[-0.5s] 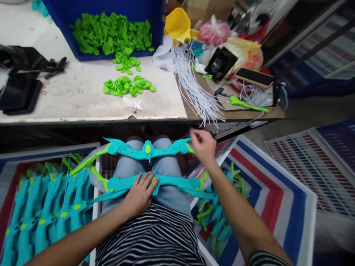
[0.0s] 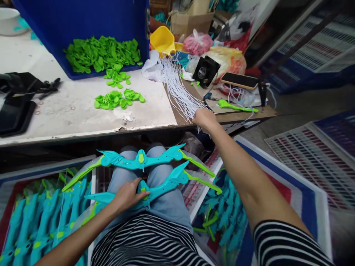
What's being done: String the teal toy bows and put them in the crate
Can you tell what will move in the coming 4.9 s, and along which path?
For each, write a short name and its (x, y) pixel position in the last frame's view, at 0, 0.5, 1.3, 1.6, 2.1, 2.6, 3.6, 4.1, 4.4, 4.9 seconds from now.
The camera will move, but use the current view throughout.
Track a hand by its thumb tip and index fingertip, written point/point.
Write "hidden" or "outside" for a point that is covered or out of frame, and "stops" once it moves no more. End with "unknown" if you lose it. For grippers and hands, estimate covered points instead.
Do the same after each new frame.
teal toy bow: (143, 194) (144, 197) (144, 197) (140, 198) (139, 198) (137, 204) stops
small green plastic cap: (144, 192) (142, 200) stops
white bowstring: hidden (202, 130) (210, 161) (199, 159) (170, 210) (169, 210) (165, 211) stops
white bowstring: hidden hidden hidden hidden hidden (202, 136) (203, 149) (192, 174) (162, 174) (159, 168)
left hand: (146, 191)/(142, 181) (142, 167)/(139, 155) (201, 198)/(204, 199) (217, 199)/(215, 202) (136, 223)/(121, 234) unknown
right hand: (195, 122)/(195, 119) (200, 136)/(205, 134) (228, 194)/(226, 195) (215, 196)/(214, 195) (215, 198)/(222, 184) (212, 150)/(210, 146) (213, 172)/(210, 173) (207, 173)/(211, 162) (205, 169)/(213, 155) (203, 163)/(202, 154)

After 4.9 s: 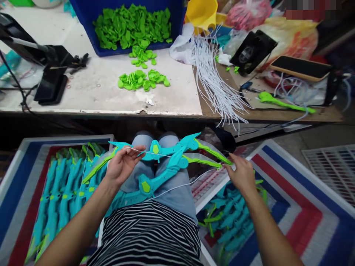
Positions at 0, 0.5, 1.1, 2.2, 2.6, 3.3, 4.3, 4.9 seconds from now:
teal toy bow: (156, 151) (157, 151) (149, 152) (153, 146) (154, 146) (144, 153) (115, 160) (116, 161)
teal toy bow: (146, 188) (153, 189) (157, 184) stops
white bowstring: (177, 157) (183, 162) (178, 176) (112, 164) (109, 166) (97, 171) (66, 138) (99, 164)
left hand: (131, 147)/(130, 154) (137, 138)/(136, 144) (146, 179)/(148, 180) (76, 152)/(82, 155) (74, 152)/(81, 155) (74, 149)/(82, 147) (84, 130)/(93, 129) (77, 136)/(80, 139)
right hand: (224, 161)/(225, 151) (211, 186)/(207, 175) (144, 157)/(136, 147) (148, 149)/(144, 141) (148, 149)/(145, 141) (130, 146)/(127, 136) (79, 135)/(84, 137) (80, 135)/(81, 137)

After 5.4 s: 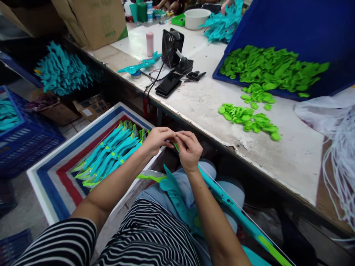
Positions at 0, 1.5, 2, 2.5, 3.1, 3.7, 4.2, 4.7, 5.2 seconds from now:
teal toy bow: (195, 223) (195, 225) (192, 231) (192, 233) (192, 233) (191, 234) (187, 236) (190, 234) (185, 228)
white bowstring: hidden hidden (180, 236) (160, 212) (166, 217) (170, 224) (174, 226) (183, 197) (185, 230)
white bowstring: (233, 199) (158, 172) (158, 172) (158, 172) (158, 172) (158, 172) hidden hidden hidden
teal toy bow: hidden hidden hidden (188, 189) (202, 106) (137, 182) (125, 179) (112, 172) hidden
left hand: (176, 134)/(175, 136) (152, 200)/(151, 203) (163, 211)/(161, 216) (147, 171)/(144, 173) (150, 165)/(149, 166) (151, 164)/(149, 166) (152, 163)/(151, 158) (155, 160)/(160, 163) (156, 151)/(157, 150)
right hand: (176, 137)/(173, 135) (145, 177)/(143, 164) (148, 181)/(146, 170) (160, 184)/(159, 176) (160, 184)/(159, 175) (159, 184)/(158, 175) (155, 162)/(153, 156) (193, 133)/(192, 139) (157, 159)/(155, 160)

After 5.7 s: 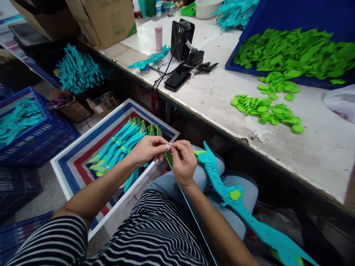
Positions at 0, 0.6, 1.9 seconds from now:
teal toy bow: (197, 218) (200, 219) (208, 237)
left hand: (176, 147)/(171, 150) (173, 149)/(174, 148) (195, 202)/(203, 200)
right hand: (172, 146)/(168, 146) (175, 146)/(171, 147) (217, 194)/(216, 182)

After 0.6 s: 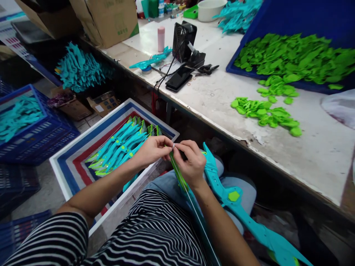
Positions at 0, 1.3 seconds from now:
teal toy bow: (199, 218) (206, 237)
left hand: (174, 149)/(174, 148) (193, 202)/(202, 201)
right hand: (176, 146)/(172, 147) (216, 194)/(214, 183)

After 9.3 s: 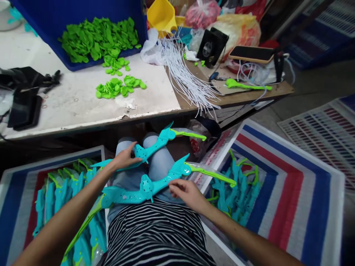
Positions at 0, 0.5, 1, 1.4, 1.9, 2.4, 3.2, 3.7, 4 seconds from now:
teal toy bow: (140, 154) (145, 152) (148, 150) (150, 151) (149, 149) (145, 142) (148, 143) (149, 142) (150, 144)
small green plastic cap: hidden hidden (134, 94) (132, 98) (154, 100) (151, 102) (147, 145) (148, 147) hidden
left hand: (141, 159)/(136, 143) (146, 158)/(142, 139) (150, 156)/(145, 138) (151, 156)/(147, 138) (149, 158)/(148, 145) (148, 141)/(143, 143) (147, 137)/(147, 143) (150, 145)/(144, 143) (150, 151)/(150, 145)
right hand: (167, 184)/(165, 186) (143, 128)/(140, 128) (133, 93)/(130, 95) (131, 99)/(130, 95) (151, 98)/(154, 101) (154, 105)/(147, 106) (149, 149)/(145, 147) (148, 147)/(148, 135) (149, 138)/(147, 135)

